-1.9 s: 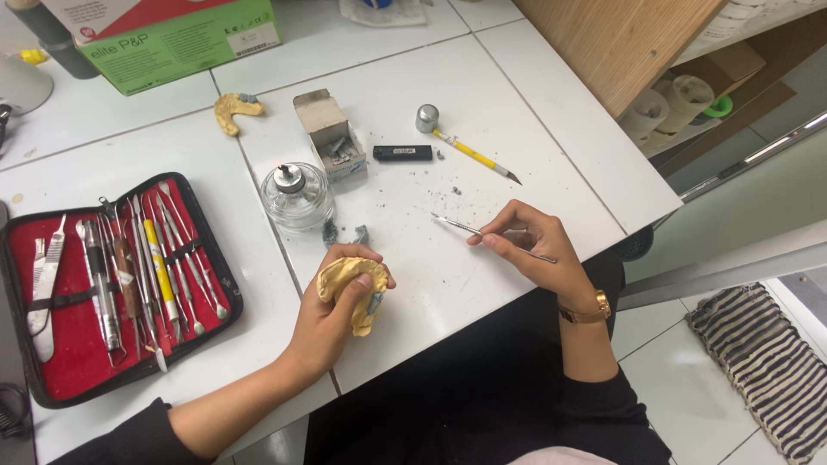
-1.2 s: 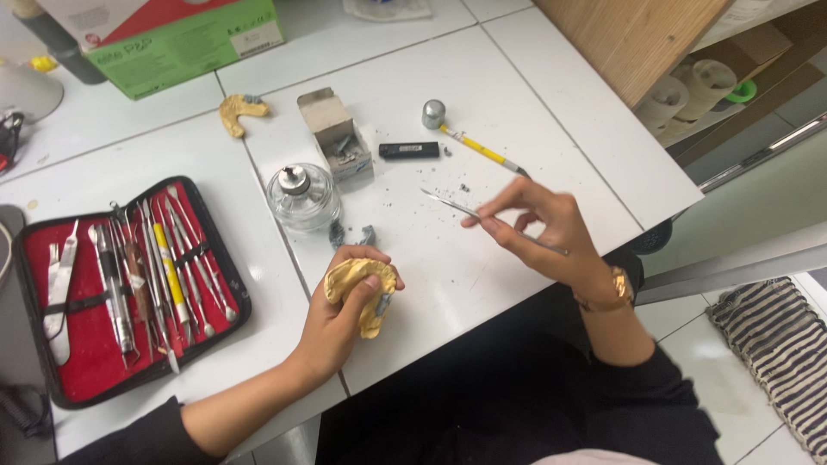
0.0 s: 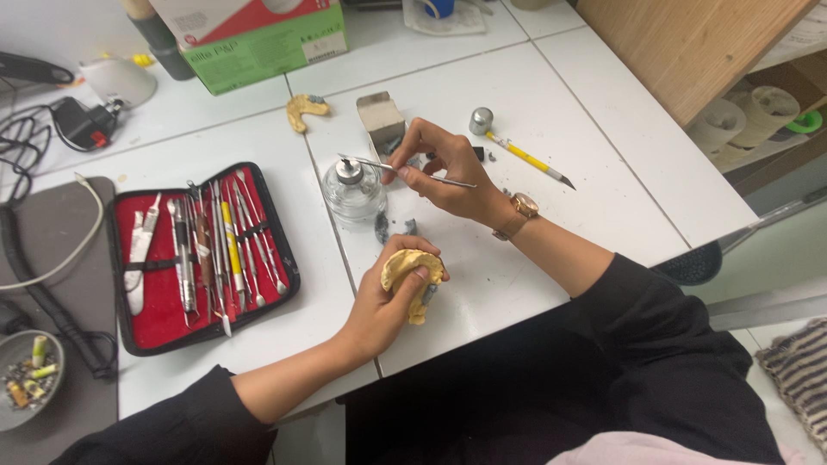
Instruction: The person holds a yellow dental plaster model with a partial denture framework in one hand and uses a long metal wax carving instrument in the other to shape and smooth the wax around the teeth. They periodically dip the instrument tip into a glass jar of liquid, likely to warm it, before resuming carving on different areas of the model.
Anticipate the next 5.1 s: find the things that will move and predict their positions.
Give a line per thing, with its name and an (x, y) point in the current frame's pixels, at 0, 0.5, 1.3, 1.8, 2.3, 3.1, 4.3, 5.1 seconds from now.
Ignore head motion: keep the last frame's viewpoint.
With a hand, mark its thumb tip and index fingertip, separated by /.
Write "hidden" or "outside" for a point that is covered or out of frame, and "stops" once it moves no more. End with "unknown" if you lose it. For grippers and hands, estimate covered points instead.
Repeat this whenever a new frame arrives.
long metal wax carving instrument: (408, 172) (439, 174) (525, 274) (528, 278) (523, 280) stops
left hand: (427, 271)/(435, 258) (418, 277)/(428, 253) (426, 281)/(436, 249) (429, 285)/(440, 243) (431, 280)/(444, 241) stops
right hand: (401, 169)/(402, 164) (435, 175)/(424, 165) (508, 272)/(499, 265) (508, 278)/(495, 275) (497, 280)/(486, 277) stops

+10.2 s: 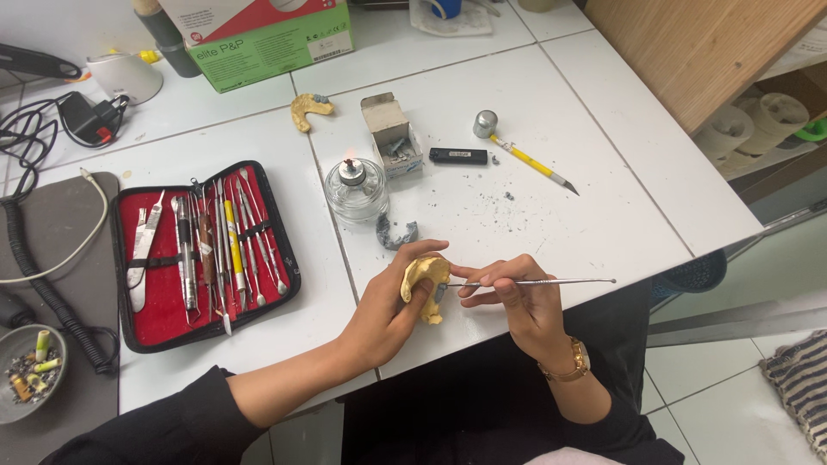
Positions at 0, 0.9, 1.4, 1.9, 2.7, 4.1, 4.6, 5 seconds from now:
long metal wax carving instrument: (529, 283) (526, 283) (527, 285) (527, 284) (544, 187) (414, 147) stops
left hand: (429, 283)/(442, 246) (427, 283)/(440, 246) (427, 282)/(440, 246) (427, 283)/(442, 246) (429, 270)/(433, 244) (421, 259)/(419, 245) (426, 275)/(417, 241) (440, 307)/(424, 243)
right hand: (501, 282)/(489, 281) (498, 283)/(490, 282) (498, 284)/(489, 282) (500, 284)/(488, 282) (534, 187)/(523, 183) (393, 145)/(399, 143) (396, 141)/(404, 140) (391, 147)/(395, 142)

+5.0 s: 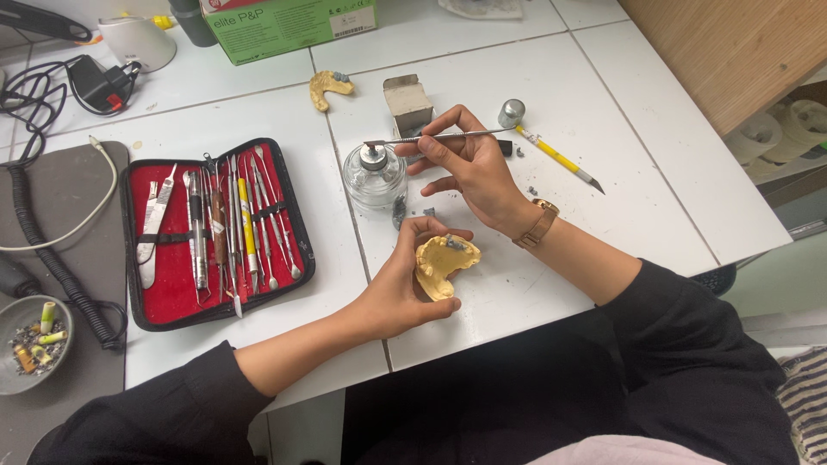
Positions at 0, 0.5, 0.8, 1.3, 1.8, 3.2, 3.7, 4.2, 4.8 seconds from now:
yellow dental plaster model with palate: (443, 262) (451, 263) (451, 267) (469, 313) (475, 333) (459, 284) (461, 292) stops
long metal wax carving instrument: (437, 137) (437, 138) (438, 138) (450, 138) (503, 266) (561, 300) (547, 321) stops
left hand: (459, 303)/(446, 236) (471, 308)/(458, 237) (471, 312)/(463, 242) (478, 363)/(487, 289) (475, 386)/(498, 312) (482, 335)/(473, 261) (483, 344)/(472, 270) stops
right hand: (419, 135)/(423, 130) (420, 138)/(420, 132) (420, 137)/(420, 130) (442, 148)/(445, 138) (479, 264)/(481, 253) (527, 298)/(523, 275) (500, 310)/(507, 287) stops

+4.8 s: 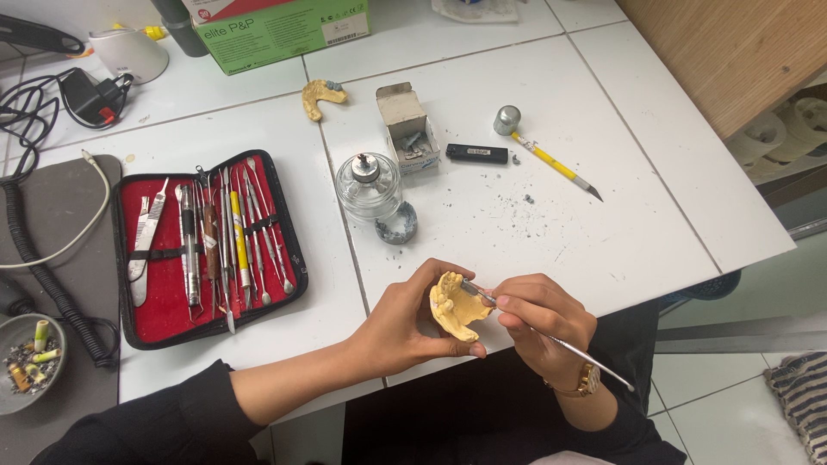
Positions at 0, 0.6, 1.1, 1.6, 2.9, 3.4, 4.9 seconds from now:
long metal wax carving instrument: (545, 333) (547, 331) (548, 330) (549, 328) (500, 144) (443, 148) (433, 149)
right hand: (497, 321)/(503, 301) (499, 320)/(505, 299) (502, 318)/(504, 297) (504, 315)/(505, 297) (467, 160)/(470, 146) (451, 142)/(440, 139) (434, 157)/(424, 148)

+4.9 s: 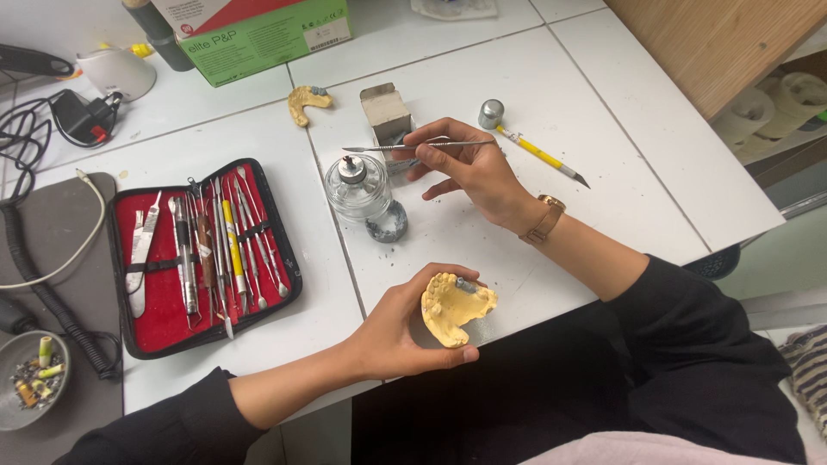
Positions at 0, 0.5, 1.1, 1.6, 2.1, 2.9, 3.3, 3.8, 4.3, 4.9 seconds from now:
long metal wax carving instrument: (419, 146) (547, 285) (540, 317) (530, 321) (525, 320) (523, 325) stops
left hand: (472, 357)/(473, 278) (476, 356)/(475, 283) (472, 347)/(460, 271) (473, 340)/(459, 269) (474, 337)/(461, 267) (469, 344)/(457, 274) stops
right hand: (420, 154)/(410, 145) (510, 287)/(512, 270) (502, 310)/(514, 292) (487, 310)/(501, 291) (480, 306)/(497, 291) stops

